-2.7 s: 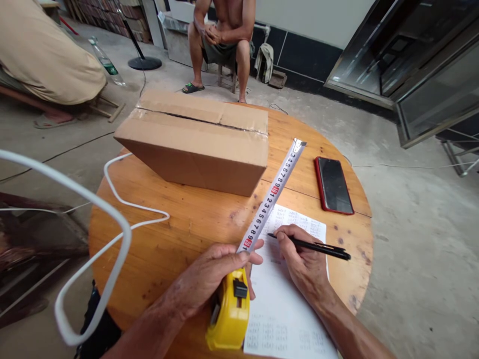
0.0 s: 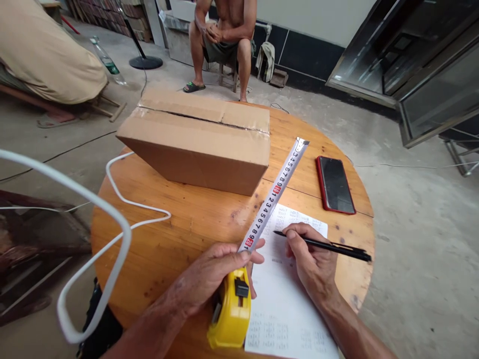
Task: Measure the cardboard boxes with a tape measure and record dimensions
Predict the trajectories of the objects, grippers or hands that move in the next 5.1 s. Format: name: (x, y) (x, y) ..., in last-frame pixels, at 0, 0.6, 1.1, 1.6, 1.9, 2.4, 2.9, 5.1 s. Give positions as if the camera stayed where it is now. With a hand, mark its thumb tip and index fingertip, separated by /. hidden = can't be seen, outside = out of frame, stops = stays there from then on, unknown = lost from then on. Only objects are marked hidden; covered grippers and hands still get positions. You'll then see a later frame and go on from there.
yellow tape measure: (232, 306) (231, 308) (229, 309) (226, 304) (226, 304) (228, 306) (222, 310) hidden
black pen: hidden hidden (369, 286) (338, 223) (344, 220) (353, 331) (373, 343) hidden
white printed paper sheets: (287, 289) (287, 289) (287, 289) (287, 289) (287, 289) (287, 289) (286, 269) (299, 247)
left hand: (254, 251)/(267, 265) (256, 254)/(267, 269) (257, 263)/(267, 272) (253, 260)/(268, 266) (255, 260)/(269, 266) (254, 266)/(267, 267) (249, 265)/(264, 265) unknown
right hand: (289, 232)/(285, 236) (318, 221)/(312, 206) (326, 233)/(309, 219) (321, 202)/(306, 192) (324, 213)/(321, 210) (318, 265)/(313, 253) (281, 292)/(289, 257) (325, 191)/(345, 181)

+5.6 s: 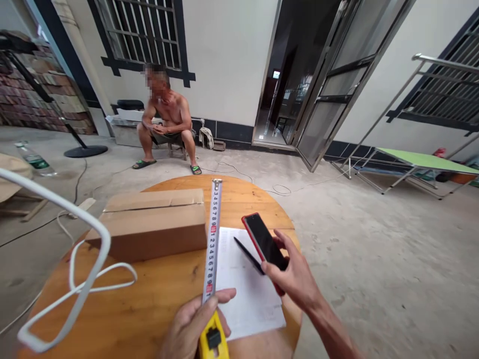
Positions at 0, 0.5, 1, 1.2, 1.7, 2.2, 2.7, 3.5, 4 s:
smartphone in red case: (265, 247) (258, 301) (278, 326) (278, 326) (258, 317) (252, 312) (250, 307) (253, 306) (258, 303)
right hand: (268, 259)/(276, 229) (252, 310)/(270, 272) (284, 315)/(280, 286) (283, 312)/(276, 287) (276, 307)/(273, 284) (282, 300)/(278, 284) (282, 302)/(277, 282) (283, 297)/(276, 282) (280, 294)/(274, 279)

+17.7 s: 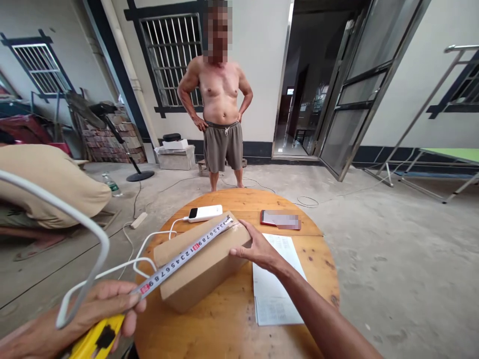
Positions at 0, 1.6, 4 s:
cardboard box: (202, 261) (208, 260) (205, 283)
right hand: (233, 252)/(237, 221) (239, 260)/(244, 230) (234, 255)/(240, 235)

